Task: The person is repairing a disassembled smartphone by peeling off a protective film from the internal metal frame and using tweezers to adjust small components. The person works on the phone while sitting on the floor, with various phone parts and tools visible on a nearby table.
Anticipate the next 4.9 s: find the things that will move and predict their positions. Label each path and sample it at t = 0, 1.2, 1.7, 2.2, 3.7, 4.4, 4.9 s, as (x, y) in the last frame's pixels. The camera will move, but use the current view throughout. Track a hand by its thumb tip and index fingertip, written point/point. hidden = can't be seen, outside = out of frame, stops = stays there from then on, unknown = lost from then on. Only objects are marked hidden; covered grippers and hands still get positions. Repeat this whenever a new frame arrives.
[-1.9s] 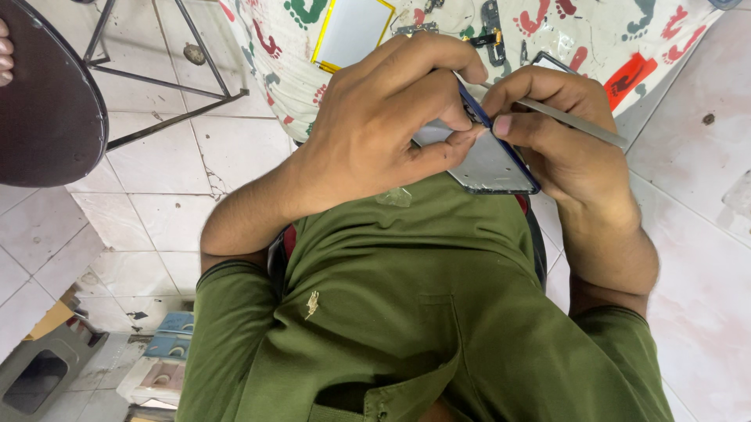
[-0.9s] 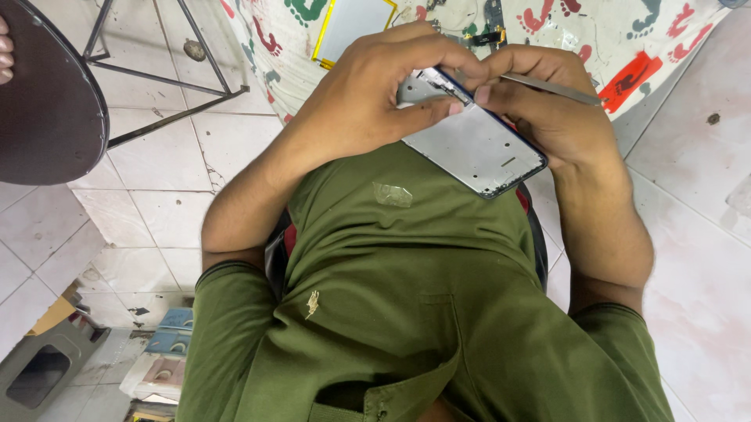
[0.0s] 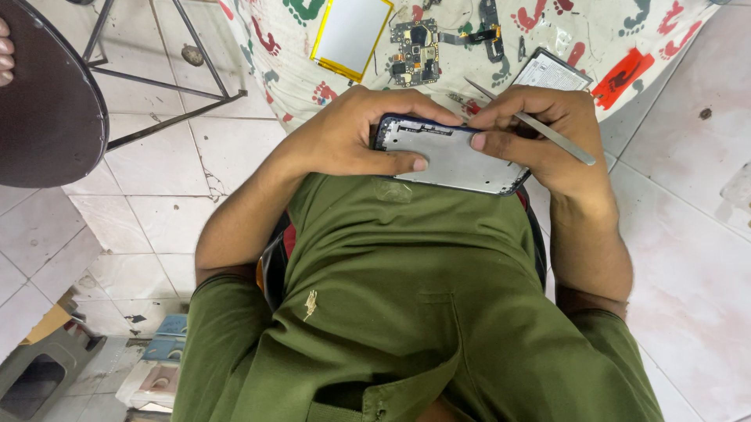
blue-edged smartphone frame: (451, 155) (442, 145) (443, 147) (443, 154) (448, 166) (465, 167) (465, 174)
metal tweezers: (532, 122) (512, 164) (500, 150) (489, 154) (486, 143) (509, 147) (518, 154)
left hand: (422, 165)/(452, 122) (425, 131)/(448, 103) (432, 136)/(456, 107) (433, 144)/(455, 114) (434, 157)/(452, 124) (450, 163)/(471, 122) (454, 165)/(480, 130)
right hand: (475, 143)/(478, 122) (462, 153)/(464, 135) (466, 141)/(466, 129) (461, 136)/(457, 133) (471, 139)/(457, 135) (483, 142)/(481, 143) (479, 154)/(485, 155)

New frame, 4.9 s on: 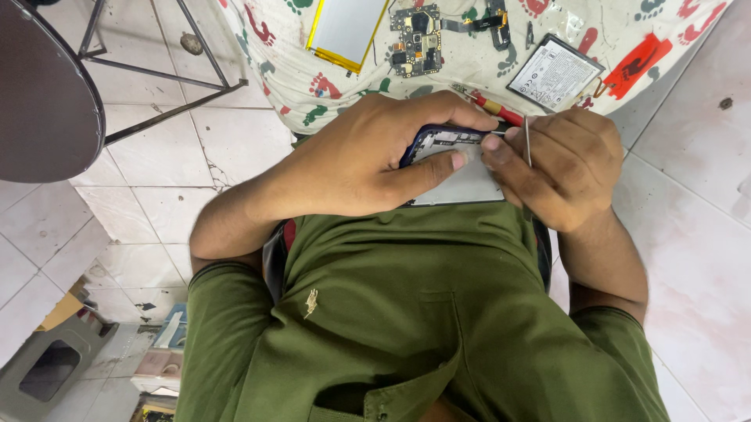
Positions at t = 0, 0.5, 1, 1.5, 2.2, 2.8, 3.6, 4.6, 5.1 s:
blue-edged smartphone frame: (469, 170) (465, 174) (469, 181) (464, 178) (473, 179) (484, 197) (486, 195) (485, 196) (473, 198)
metal tweezers: (527, 148) (557, 154) (561, 157) (542, 165) (551, 166) (566, 185) (565, 186) (575, 172) (582, 252)
left hand: (457, 161)/(486, 123) (458, 165)/(485, 132) (456, 174)/(489, 138) (458, 168)/(487, 136) (453, 173)/(485, 135) (466, 196)/(498, 149) (466, 196)/(497, 146) (476, 192)/(500, 150) (475, 185)/(503, 149)
right hand: (485, 147)/(491, 149) (492, 156)/(513, 128) (497, 163)/(515, 129) (489, 171)/(496, 154) (493, 167)/(515, 164) (502, 179)/(529, 181) (499, 182)/(521, 179) (515, 173)/(535, 151) (525, 221)/(551, 202)

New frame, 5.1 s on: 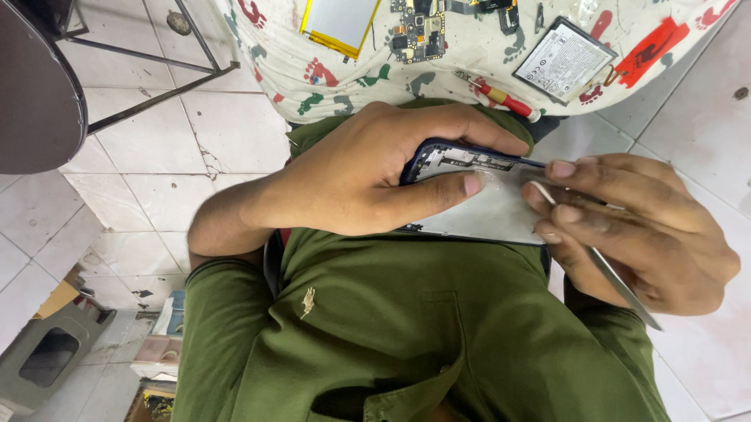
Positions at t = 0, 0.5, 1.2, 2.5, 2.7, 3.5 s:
blue-edged smartphone frame: (481, 197) (492, 209) (492, 206) (490, 210) (490, 209) (492, 221)
metal tweezers: (596, 256) (613, 271) (600, 268) (581, 269) (573, 272) (596, 290)
left hand: (485, 186)/(517, 146) (483, 208)/(515, 166) (480, 203)/(511, 160) (484, 213)/(516, 163) (468, 215)/(505, 166) (483, 221)/(520, 177)
right hand: (535, 220)/(565, 202) (526, 235)/(549, 212) (513, 227)/(535, 205) (510, 215)/(527, 209) (503, 221)/(521, 206) (527, 232)/(540, 220)

